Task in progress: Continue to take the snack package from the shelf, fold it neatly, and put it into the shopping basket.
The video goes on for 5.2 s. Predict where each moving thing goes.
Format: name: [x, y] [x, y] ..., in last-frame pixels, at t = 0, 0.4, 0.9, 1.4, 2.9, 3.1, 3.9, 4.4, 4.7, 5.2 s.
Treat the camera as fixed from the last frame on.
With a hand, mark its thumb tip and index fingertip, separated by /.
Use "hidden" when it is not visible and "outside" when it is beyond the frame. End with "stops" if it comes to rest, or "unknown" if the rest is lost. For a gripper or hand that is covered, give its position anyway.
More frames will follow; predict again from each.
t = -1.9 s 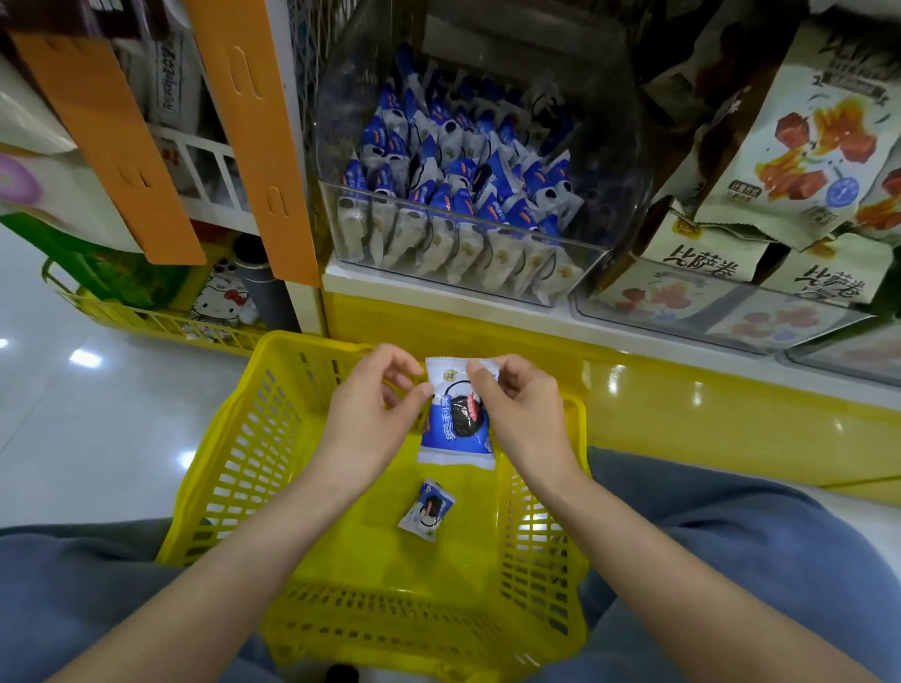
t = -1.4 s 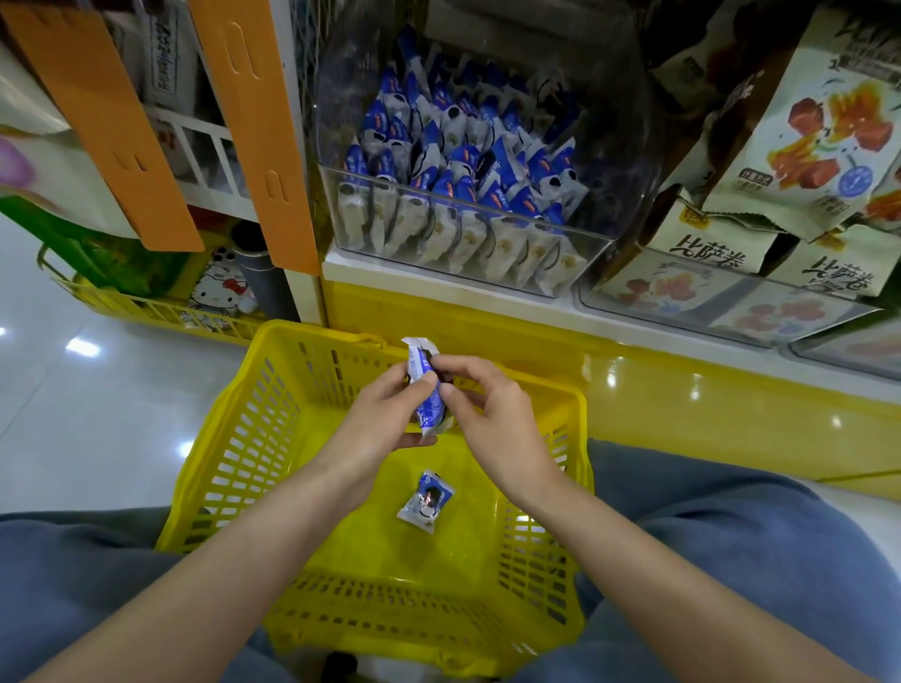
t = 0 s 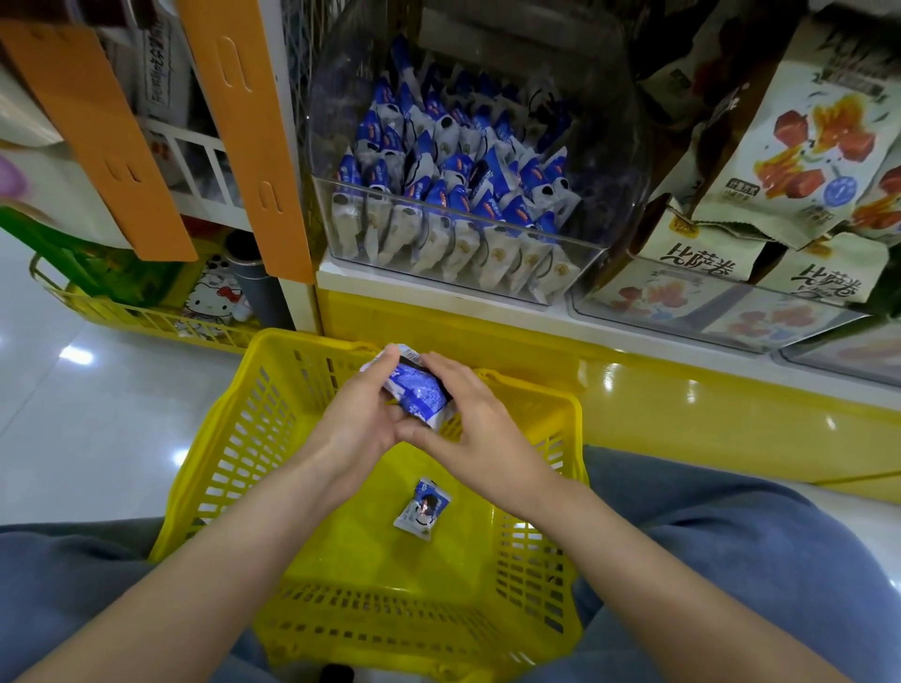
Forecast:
blue and white cookie packet: [414, 389] [443, 395] [437, 355] [470, 102] hidden hidden hidden hidden hidden hidden
blue and white cookie packet: hidden hidden hidden hidden hidden hidden [433, 46] [362, 265] [374, 368] [415, 337]
left hand: [402, 345]/[436, 355] [423, 360]/[433, 356] [420, 344]/[428, 326] [408, 185]/[409, 146] [403, 179]/[397, 206] [405, 181]/[399, 209] [407, 186]/[411, 204] [307, 235]/[347, 248] [365, 313]/[372, 331] [413, 329]/[410, 329]
right hand: [397, 422]/[414, 354] [443, 360]/[444, 377] [449, 343]/[436, 341] [469, 100]/[473, 102] [422, 88]/[434, 81] [414, 73]/[416, 79] [448, 17]/[451, 9] [385, 227]/[389, 222] [389, 327]/[381, 327] [440, 302]/[438, 308]

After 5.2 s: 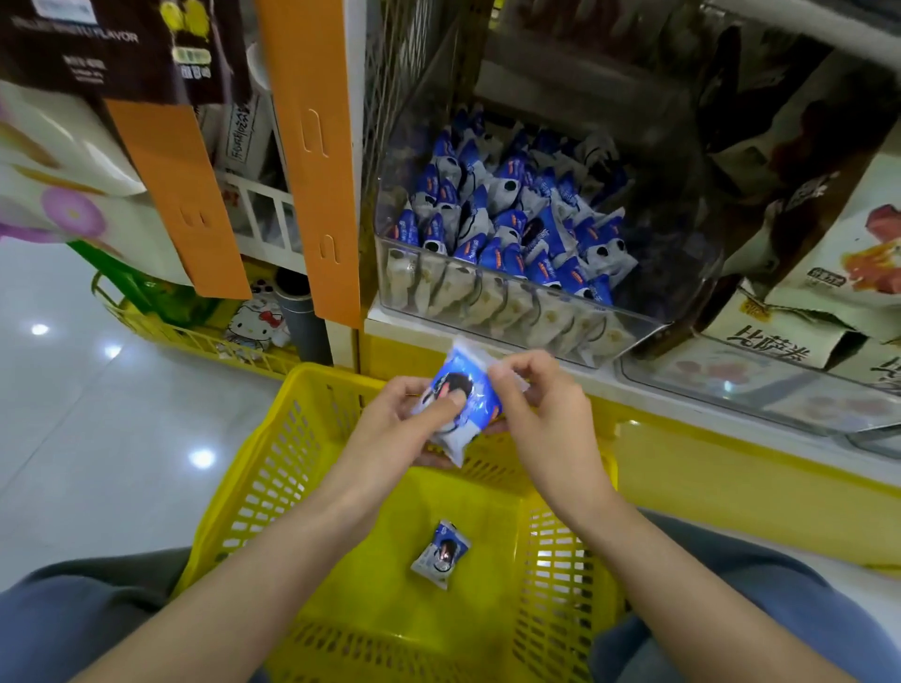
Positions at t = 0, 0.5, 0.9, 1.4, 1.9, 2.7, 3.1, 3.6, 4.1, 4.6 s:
blue and white cookie packet: [462, 400] [454, 405] [449, 437] [468, 430] [464, 440] [448, 431] [467, 448] [451, 422] [451, 436] [458, 411]
left hand: [460, 391]/[456, 388] [412, 361]/[423, 379] [451, 384]/[450, 400] [466, 400]/[451, 384] [475, 442]/[465, 412] [430, 421]/[445, 404] [461, 444]/[474, 398] [440, 413]/[426, 436] [427, 416]/[428, 448] [452, 417]/[463, 402]
right hand: [490, 365]/[489, 374] [445, 431]/[473, 359] [449, 398]/[453, 390] [482, 385]/[481, 398] [483, 386]/[482, 412] [461, 404]/[458, 397] [462, 398]/[454, 408] [442, 429]/[431, 408] [446, 434]/[437, 419] [444, 413]/[452, 381]

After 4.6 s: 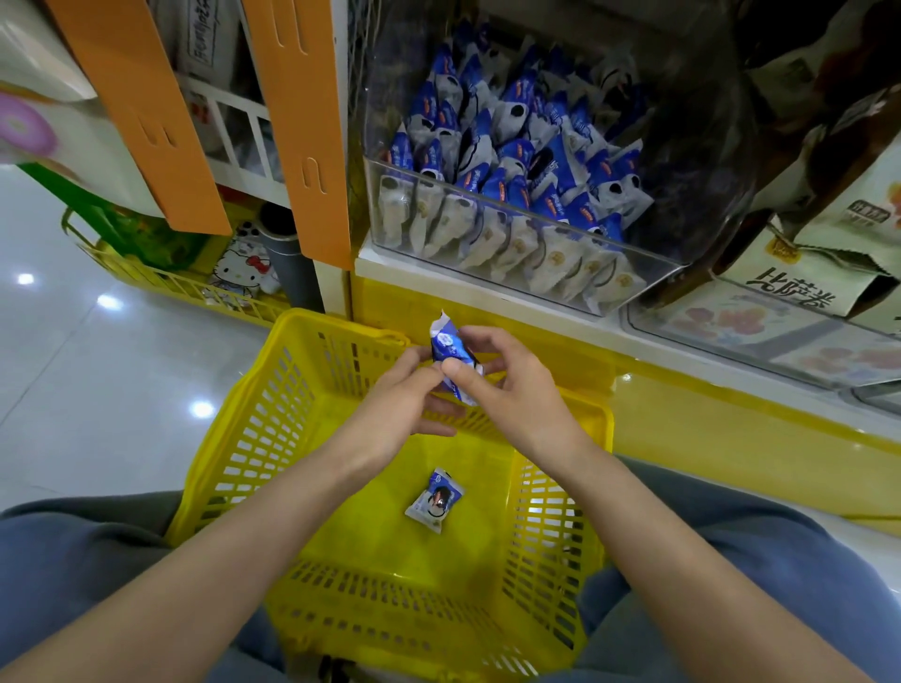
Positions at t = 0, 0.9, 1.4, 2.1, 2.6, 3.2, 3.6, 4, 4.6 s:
blue and white cookie packet: [455, 358] [467, 274] outside hidden hidden hidden hidden hidden hidden
blue and white cookie packet: hidden hidden hidden hidden hidden [499, 73] [442, 298] [446, 411] [433, 470]
left hand: [447, 363]/[459, 349] [413, 238]/[438, 250] [482, 174]/[466, 202] [480, 174]/[470, 197] [479, 173]/[471, 202] [441, 210]/[460, 206] [403, 266]/[427, 289] [432, 389]/[441, 383] [436, 423]/[440, 438]
right hand: [440, 359]/[448, 326] [484, 299]/[478, 274] [556, 9]/[569, 12] [509, 55]/[512, 62] [523, 53]/[537, 53] [531, 40]/[542, 21] [458, 274]/[464, 264] [457, 365]/[459, 384] [446, 424]/[449, 432]

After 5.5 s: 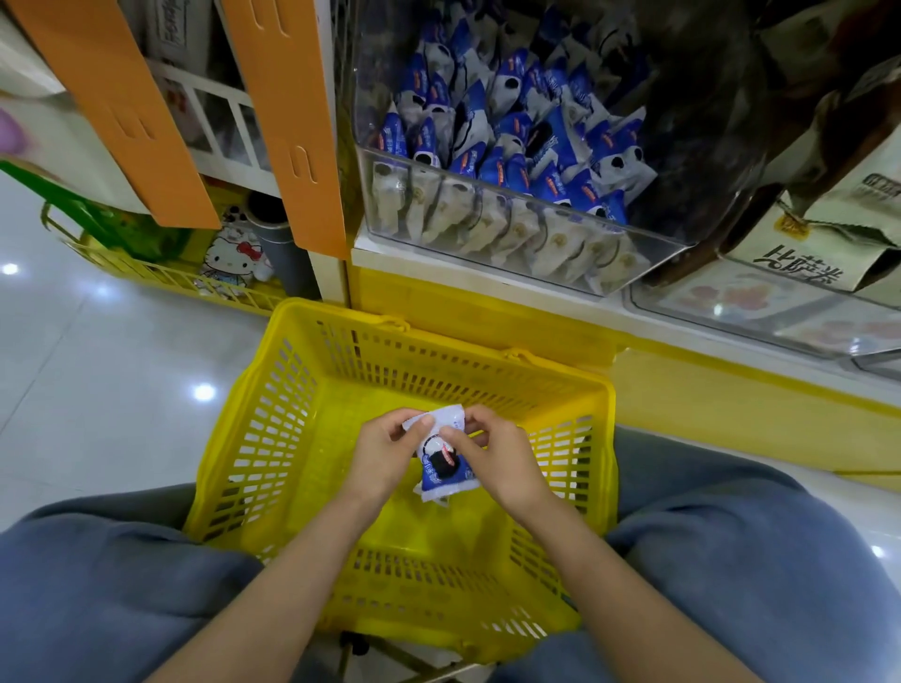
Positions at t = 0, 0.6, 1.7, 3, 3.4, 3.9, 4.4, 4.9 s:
blue and white cookie packet: [443, 453] [435, 412] [463, 427] [510, 455] [588, 366] [608, 85] outside hidden
left hand: [430, 416]/[437, 424] [403, 385]/[432, 420] [454, 438]/[455, 412] [494, 433]/[500, 445] [537, 326]/[549, 340] [525, 173]/[512, 149] [516, 192]/[499, 203] [515, 187]/[499, 199]
right hand: [438, 426]/[446, 430] [447, 414]/[444, 415] [461, 420]/[464, 407] [487, 480]/[506, 446] [595, 375]/[596, 352] [622, 75]/[642, 67] outside [531, 32]/[527, 26]

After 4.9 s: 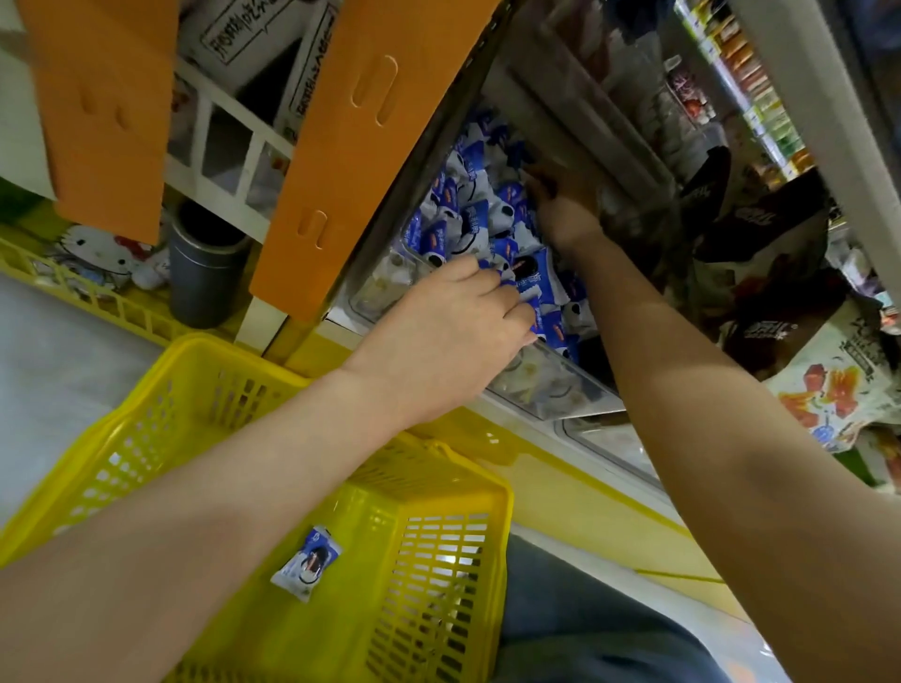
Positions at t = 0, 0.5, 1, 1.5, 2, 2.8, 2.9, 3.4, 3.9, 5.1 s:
blue and white cookie packet: hidden hidden [622, 180] [530, 482] [447, 544] [452, 535] [445, 548] [443, 617] [477, 603] [478, 612]
left hand: [530, 328]/[502, 326] [526, 326]/[499, 322] [513, 333]/[520, 328] [522, 429]/[530, 440] [472, 481]/[464, 495] [444, 509]/[442, 510] [446, 521]/[445, 528] [462, 570]/[460, 592] [471, 588]/[467, 575] [485, 603]/[484, 588]
right hand: [529, 175]/[523, 166] [551, 175]/[561, 173] [659, 175]/[658, 161] [560, 478]/[569, 467] [473, 507]/[472, 506] [447, 577]/[451, 556] [436, 593]/[465, 543] [457, 587]/[460, 581] [499, 567]/[500, 566] [497, 621]/[490, 584]

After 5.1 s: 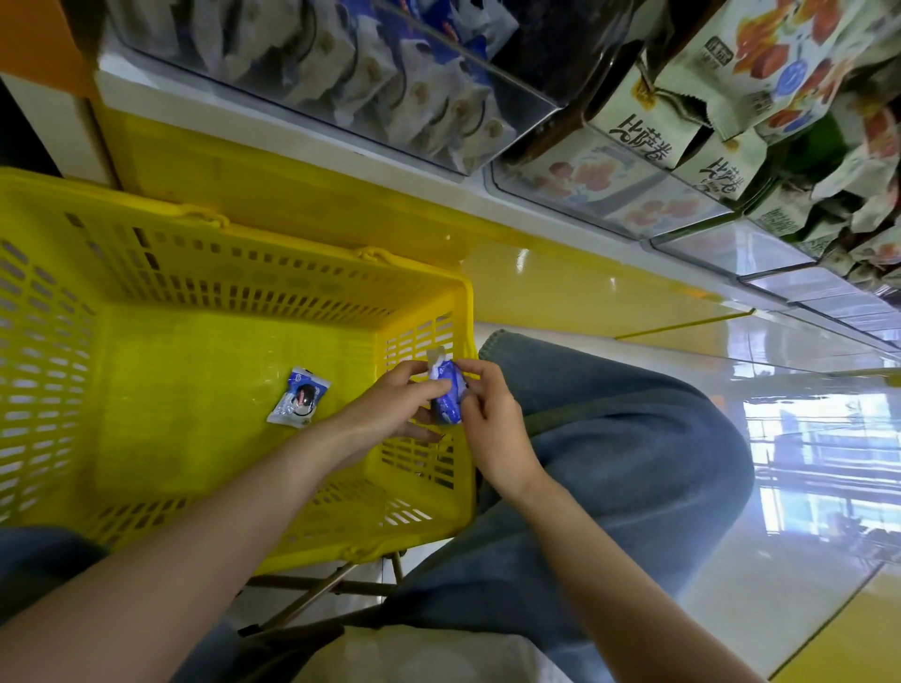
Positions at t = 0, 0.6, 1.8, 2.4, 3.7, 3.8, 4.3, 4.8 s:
blue and white cookie packet: [446, 387] [465, 356] outside outside hidden hidden hidden hidden
blue and white cookie packet: hidden hidden hidden hidden outside outside [408, 217] [431, 193]
left hand: [449, 378]/[449, 368] [466, 359]/[463, 334] outside [385, 1]/[353, 24] outside outside [397, 148]/[391, 166] [429, 228]/[417, 194]
right hand: [465, 389]/[453, 363] [472, 371]/[463, 349] outside outside outside outside [428, 125]/[417, 145] [477, 149]/[469, 166]

